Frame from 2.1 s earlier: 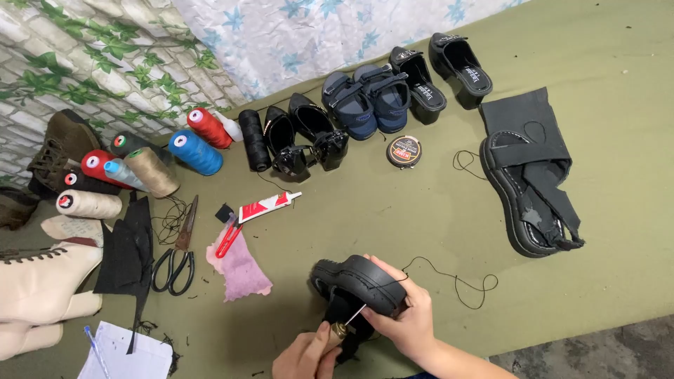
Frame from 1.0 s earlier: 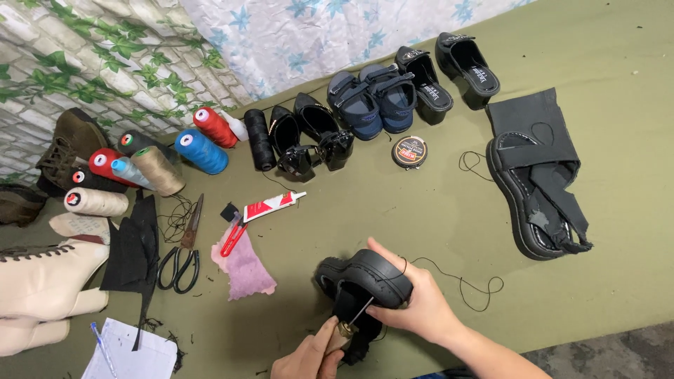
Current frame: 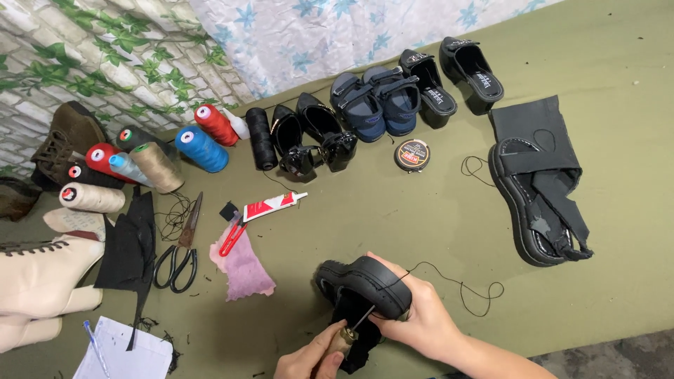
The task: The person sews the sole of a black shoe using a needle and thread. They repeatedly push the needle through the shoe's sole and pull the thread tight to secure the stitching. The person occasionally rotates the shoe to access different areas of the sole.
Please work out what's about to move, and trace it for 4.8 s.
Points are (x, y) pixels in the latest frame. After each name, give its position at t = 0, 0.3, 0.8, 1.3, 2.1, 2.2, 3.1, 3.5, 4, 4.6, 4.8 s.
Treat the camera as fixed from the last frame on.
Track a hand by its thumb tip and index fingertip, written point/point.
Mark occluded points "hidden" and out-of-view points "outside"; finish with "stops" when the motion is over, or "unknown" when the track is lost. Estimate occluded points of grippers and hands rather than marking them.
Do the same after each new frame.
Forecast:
black platform sandal: (359, 296) (358, 296) (359, 295) (359, 295) (368, 289) (367, 289) (368, 287) (356, 287) (327, 288) (323, 271) (327, 267)
wooden-handled sewing awl: (348, 336) (349, 333) (349, 333) (350, 332) (360, 317) (359, 317) (363, 312) (367, 314) (330, 331) (339, 301) (342, 295)
black stitching thread: (461, 284) (461, 284) (461, 284) (461, 284) (461, 284) (461, 284) (461, 284) (461, 284) (461, 284) (401, 290) (441, 276)
left hand: (336, 348)/(343, 324) (338, 345)/(344, 318) (339, 345)/(344, 319) (340, 343)/(347, 318) (356, 330)/(354, 302) (354, 330)/(352, 302) (357, 322)/(356, 298) (360, 318)/(356, 300) (336, 344)/(334, 319) (341, 314)/(344, 296) (345, 310)/(345, 294)
right hand: (371, 316)/(367, 258) (373, 316)/(367, 258) (373, 315)/(369, 257) (373, 315)/(369, 257) (383, 309)/(379, 257) (382, 310)/(376, 257) (383, 307)/(379, 257) (382, 309)/(376, 253) (349, 310)/(322, 259) (370, 271)/(352, 234) (411, 256)/(418, 263)

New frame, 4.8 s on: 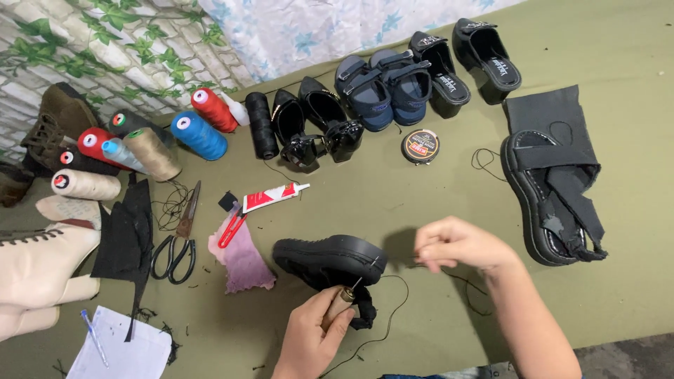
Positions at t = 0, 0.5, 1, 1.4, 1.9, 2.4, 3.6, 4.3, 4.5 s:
black platform sandal: (330, 265) (336, 261) (339, 263) (341, 257) (344, 256) (340, 254) (335, 250) stops
wooden-handled sewing awl: (345, 296) (352, 290) (359, 291) (361, 284) (363, 283) (358, 281) (351, 277) (320, 262) (323, 262)
black stitching thread: (448, 274) (427, 235) (417, 217) (402, 241) (408, 241) (401, 244) (393, 245) (364, 216) (368, 213)
left hand: (348, 312)/(349, 294) (356, 305)/(355, 285) (359, 307)/(362, 289) (361, 300)/(362, 279) (364, 299)/(363, 278) (360, 297)/(360, 276) (353, 293)/(352, 271) (325, 278)/(328, 257) (325, 280)/(329, 256)
right hand: (419, 257)/(426, 263) (442, 236)/(456, 236) (443, 177)/(442, 185) (407, 241)/(398, 240) (408, 232)/(408, 208) (404, 242)/(408, 213) (394, 246)/(401, 231) (344, 250)/(351, 223) (342, 248)/(358, 223)

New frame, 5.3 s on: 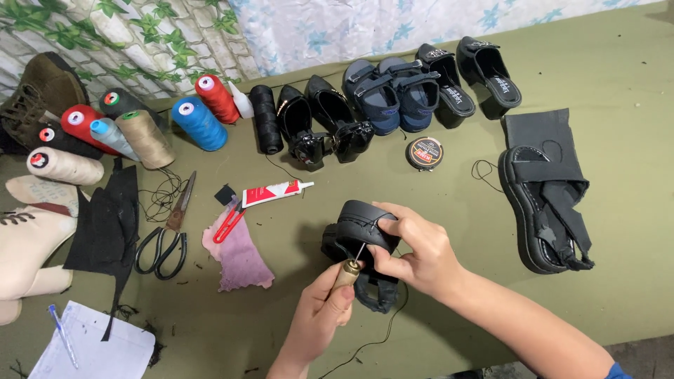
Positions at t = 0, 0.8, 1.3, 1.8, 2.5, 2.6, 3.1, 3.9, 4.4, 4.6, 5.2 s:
black platform sandal: (361, 246) (361, 246) (364, 248) (364, 246) (367, 249) (368, 248) (371, 236) (375, 240) stops
wooden-handled sewing awl: (351, 268) (349, 273) (350, 278) (349, 282) (349, 283) (349, 283) (346, 281) (352, 276) stops
left hand: (351, 288)/(364, 267) (350, 286)/(340, 262) (350, 296)/(365, 274) (348, 296)/(364, 276) (351, 301)/(347, 269) (354, 303)/(354, 271) (352, 301)/(349, 273) (356, 292)/(359, 271) stops
right hand: (373, 243)/(392, 232) (372, 242)/(387, 229) (374, 244)/(387, 229) (372, 242)/(386, 226) (373, 242)/(385, 221) (374, 242)/(386, 222) (388, 228)/(397, 205) (391, 231)/(402, 211) stops

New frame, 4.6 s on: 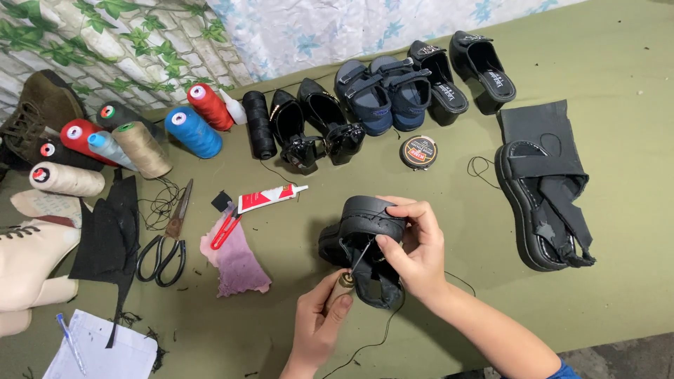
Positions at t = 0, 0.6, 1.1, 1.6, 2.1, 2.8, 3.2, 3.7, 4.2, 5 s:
black platform sandal: (362, 246) (363, 249) (374, 235) (363, 272) (341, 270) (347, 259) (354, 253) (355, 256) (354, 261) (354, 270)
wooden-handled sewing awl: (345, 280) (346, 281) (324, 272) (301, 262) (353, 216) (366, 239) (369, 240) (378, 260) (368, 247) (369, 243)
black stitching thread: (393, 314) (394, 315) (309, 276) (467, 292) (420, 249) (445, 251) (459, 247) (434, 249) (446, 249) (502, 272)
left hand: (348, 297)/(355, 276) (348, 299)/(354, 276) (170, 377)/(184, 376) (319, 266)/(324, 233) (363, 224)/(364, 224) (366, 241)/(363, 233) (368, 241)/(368, 237) (377, 255)/(372, 246) (373, 250)/(363, 244) (373, 250)/(361, 254)
right hand: (380, 236)/(391, 216) (380, 240)/(390, 218) (400, 224)/(426, 198) (388, 278)/(424, 225) (423, 265)/(424, 285) (492, 271)/(495, 296) (512, 272)/(511, 294) (441, 294)/(430, 279) (458, 296)/(452, 302) (515, 332)/(510, 338)

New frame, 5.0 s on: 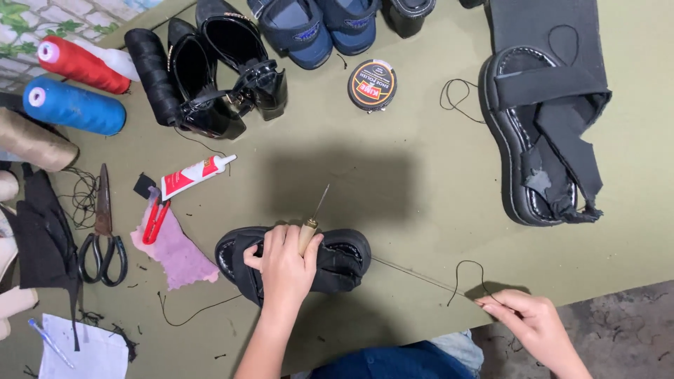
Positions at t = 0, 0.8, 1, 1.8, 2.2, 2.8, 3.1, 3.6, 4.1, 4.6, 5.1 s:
black platform sandal: (294, 262) (292, 266) (287, 266) (287, 276) (245, 292) (202, 318) (188, 335) (204, 314) (217, 322) (228, 339) (233, 338)
wooden-handled sewing awl: (311, 225) (291, 241) (304, 275) (327, 271) (233, 302) (167, 345) outside outside (113, 377) outside (149, 326)
black stitching thread: (451, 287) (462, 277) (428, 331) (428, 331) (428, 331) (354, 327) (361, 335) (363, 331) (370, 311) (391, 297) (422, 287)
left hand: (315, 234)/(303, 240) (300, 252)/(293, 240) (303, 287)/(299, 263) (320, 287)/(316, 286) (244, 313)/(231, 323) (190, 359)/(196, 330) outside outside/(177, 378) outside outside (175, 333)/(169, 346)
right hand: (489, 306)/(483, 310) (568, 279)/(561, 271) (554, 278)/(545, 268) (352, 295)/(358, 247) (285, 316)/(283, 250) (238, 336)/(213, 266) (234, 337)/(197, 296) (238, 321)/(225, 266) (251, 332)/(241, 284) (264, 346)/(250, 310) (272, 338)/(259, 310)

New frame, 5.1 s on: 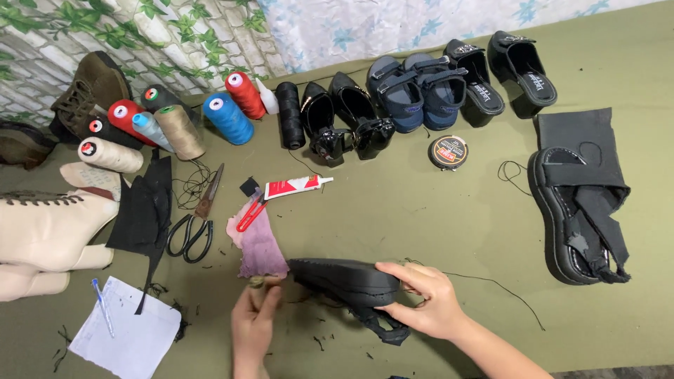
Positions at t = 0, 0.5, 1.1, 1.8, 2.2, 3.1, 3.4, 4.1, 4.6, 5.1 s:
black platform sandal: (350, 290) (378, 253) (383, 252) (383, 251) (385, 250) (369, 285) (366, 286) (359, 282) (355, 280) (339, 270)
wooden-handled sewing awl: (258, 281) (340, 325) (347, 314) (349, 306) (328, 299) (314, 258) (311, 257) (307, 254) (304, 251) (293, 243)
left hand: (276, 293)/(268, 303) (340, 332)/(330, 322) (346, 322)/(335, 311) (350, 311)/(336, 290) (336, 315)/(322, 297) (357, 275)/(340, 262) (353, 276)/(336, 262) (344, 274)/(335, 254) (337, 276)/(332, 252) (317, 269)/(325, 240)
right hand: (378, 300)/(381, 267) (414, 275)/(399, 260) (417, 273)/(403, 258) (415, 267)/(404, 249) (413, 265)/(407, 238) (388, 300)/(396, 286) (392, 295)/(393, 297) (400, 285)/(400, 289) (384, 283)/(384, 287) (369, 272)/(365, 276)

